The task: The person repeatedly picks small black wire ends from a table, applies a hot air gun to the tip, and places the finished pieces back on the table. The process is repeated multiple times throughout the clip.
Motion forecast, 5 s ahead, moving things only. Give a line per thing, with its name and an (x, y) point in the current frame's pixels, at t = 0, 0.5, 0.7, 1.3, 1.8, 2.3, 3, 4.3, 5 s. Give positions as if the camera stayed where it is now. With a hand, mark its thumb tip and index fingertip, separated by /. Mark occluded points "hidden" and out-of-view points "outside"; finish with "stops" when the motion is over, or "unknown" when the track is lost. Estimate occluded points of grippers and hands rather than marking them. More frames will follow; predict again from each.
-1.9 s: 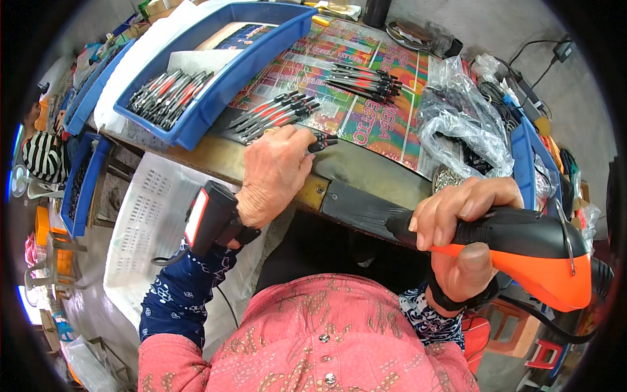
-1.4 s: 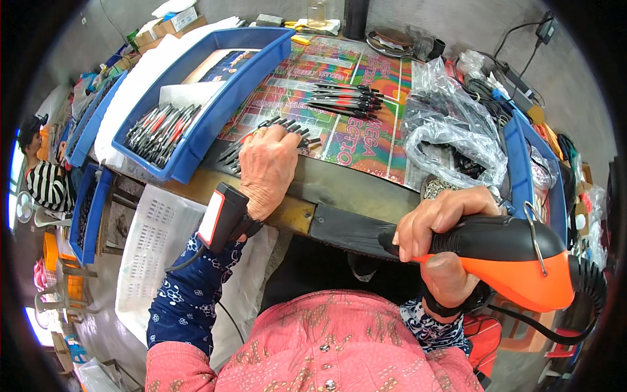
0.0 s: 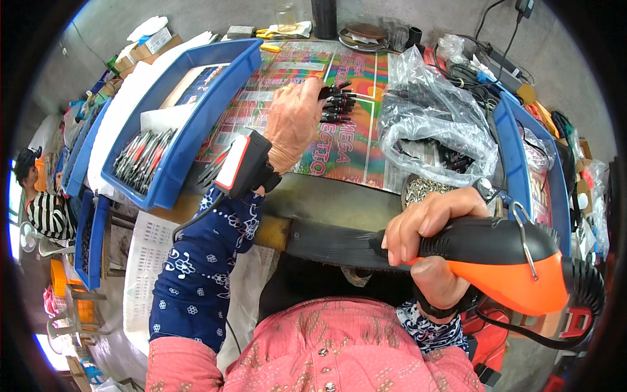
orange and black electric tool: (475, 252) (452, 290) (430, 305) (382, 311) (359, 304) (344, 306) (333, 296) (328, 296) (299, 280)
black and red pen-like piece: (323, 93) (310, 225) (309, 258) (325, 262) stops
left hand: (324, 102)/(323, 88) (310, 234)/(309, 217) (308, 264)/(312, 254) (324, 264)/(329, 265) (326, 264)/(330, 269) stops
right hand: (410, 269)/(432, 219) (416, 312)/(429, 232) (398, 331)/(415, 243) (381, 370)/(373, 273) (356, 354)/(357, 264) (329, 347)/(346, 263) (325, 343)/(337, 264) (340, 359)/(328, 259) (262, 284)/(306, 233)

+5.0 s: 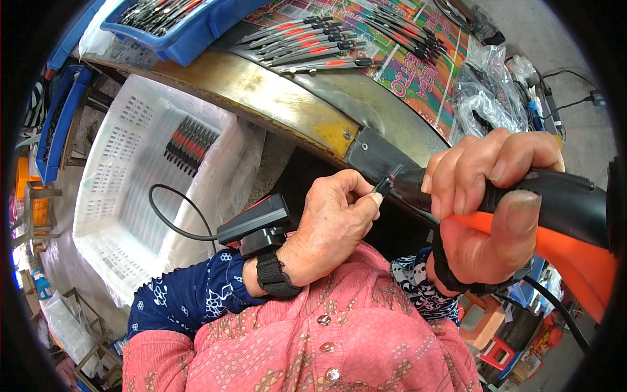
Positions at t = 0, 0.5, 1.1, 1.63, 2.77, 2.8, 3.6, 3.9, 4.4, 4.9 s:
orange and black electric tool: (544, 211) (545, 216) (553, 263) (554, 253) (549, 233) (549, 233) (554, 251) (550, 259) (540, 255) (530, 245)
black and red pen-like piece: (379, 189) (379, 189) (368, 189) (335, 43) hidden hidden hidden hidden hidden hidden
black and red pen-like piece: hidden hidden hidden hidden (409, 50) (409, 51) (432, 109) (376, 169) (371, 189) (373, 189)
left hand: (379, 199)/(376, 206) (378, 196)/(375, 204) (370, 197)/(365, 182) (330, 60)/(336, 44) (403, 53)/(409, 46) (403, 53)/(409, 46) (436, 122)/(434, 105) (377, 180)/(373, 166) (372, 194)/(369, 190) (375, 196)/(372, 196)
right hand: (528, 203)/(501, 156) (522, 212)/(495, 151) (554, 301)/(539, 196) (515, 263)/(540, 205) (519, 237)/(527, 198) (520, 236)/(528, 197) (550, 281)/(544, 213) (545, 305)/(544, 220) (538, 296)/(526, 201) (538, 281)/(518, 195)

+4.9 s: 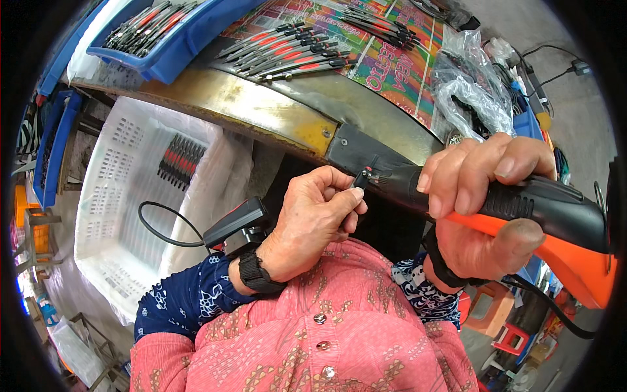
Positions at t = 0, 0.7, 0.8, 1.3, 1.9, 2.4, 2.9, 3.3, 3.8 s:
orange and black electric tool: (517, 209) (514, 204) (518, 202) (509, 203) (512, 209) (503, 200) (508, 173) (504, 172) (506, 180)
right hand: (532, 244)/(497, 161) (526, 229)/(487, 163) (526, 222)/(486, 163) (529, 228)/(479, 147) (534, 247)/(491, 154) (522, 226)/(486, 150) (454, 164)/(455, 132) (447, 156)/(451, 126) (416, 182)/(436, 117)

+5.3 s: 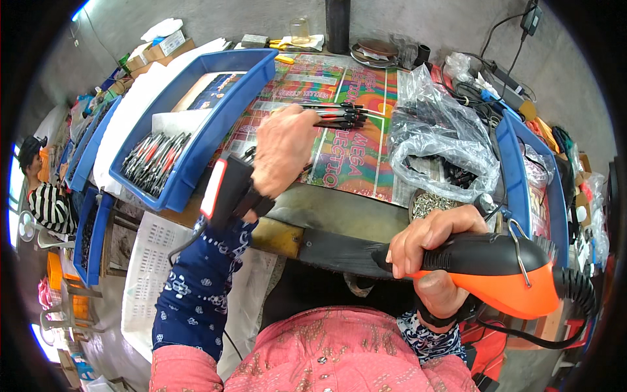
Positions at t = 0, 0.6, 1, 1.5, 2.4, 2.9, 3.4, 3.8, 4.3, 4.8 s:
orange and black electric tool: (474, 267) (486, 247) (483, 248) (476, 267) (400, 310) (377, 298) (366, 304) (356, 310) (355, 300) (345, 297)
black and red pen-like piece: hidden (340, 109) (337, 115) (350, 118) (331, 268) stops
left hand: (312, 131)/(311, 123) (339, 123)/(340, 113) (337, 124)/(333, 114) (350, 124)/(345, 121) (333, 272)/(334, 273) (335, 272)/(336, 275) stops
right hand: (425, 283)/(435, 232) (443, 263)/(449, 227) (443, 265)/(446, 227) (424, 288)/(452, 235) (402, 351)/(392, 265) (385, 347)/(370, 260) (367, 357)/(367, 270) (346, 363)/(358, 278) (334, 315)/(356, 263) (321, 321)/(345, 248)

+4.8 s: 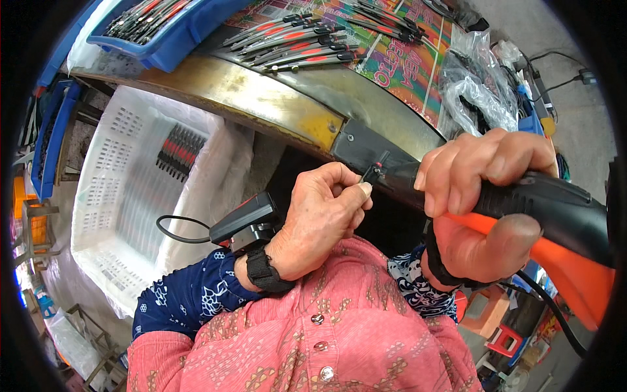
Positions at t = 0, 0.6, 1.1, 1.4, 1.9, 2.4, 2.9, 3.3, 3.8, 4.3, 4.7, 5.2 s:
orange and black electric tool: (524, 210) (525, 219) (524, 209) (520, 187) (528, 180) (531, 195) (557, 244) (556, 240) (552, 223) (542, 213) (545, 219) (553, 241)
black and red pen-like piece: (368, 177) (367, 178) (368, 179) (367, 179) (368, 179) (367, 177) (351, 175) (318, 48) hidden hidden hidden hidden
black and red pen-like piece: hidden hidden hidden hidden hidden hidden (382, 30) (382, 30) (382, 30) (390, 34) (414, 33) (387, 156)
left hand: (369, 187)/(365, 193) (370, 186)/(365, 190) (369, 189)/(365, 193) (370, 186)/(366, 191) (369, 188)/(364, 195) (368, 185)/(363, 193) (353, 181)/(350, 158) (312, 56)/(314, 44) (356, 38)/(361, 25) (385, 41)/(385, 34) (411, 40)/(411, 33) (390, 166)/(385, 160)
right hand: (528, 238)/(489, 149) (527, 293)/(497, 160) (526, 298)/(501, 170) (526, 240)/(489, 149) (517, 181)/(479, 133) (498, 194)/(473, 122) (553, 277)/(535, 183) (532, 255)/(531, 190) (523, 230)/(528, 185) (509, 219)/(519, 182) (515, 230)/(524, 187) (553, 281)/(545, 207)

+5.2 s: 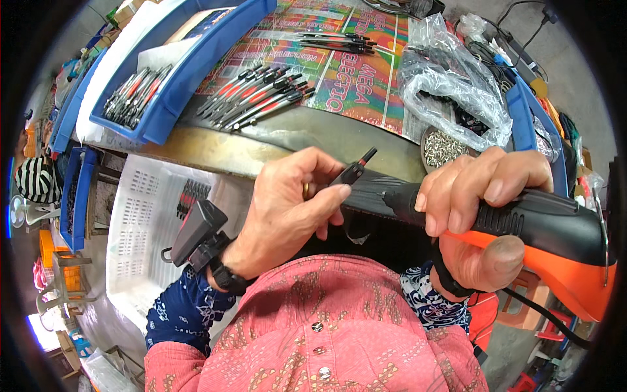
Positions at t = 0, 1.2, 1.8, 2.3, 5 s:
orange and black electric tool: (511, 225) (441, 224) (417, 214) (414, 207) (370, 181)
black and red pen-like piece: (343, 178) (337, 204) stops
left hand: (345, 188)/(343, 182) (339, 209)/(340, 211) stops
right hand: (514, 281)/(497, 184) (452, 306)/(429, 185) (395, 251)/(402, 165) (392, 224)/(390, 161) (302, 185)/(351, 138)

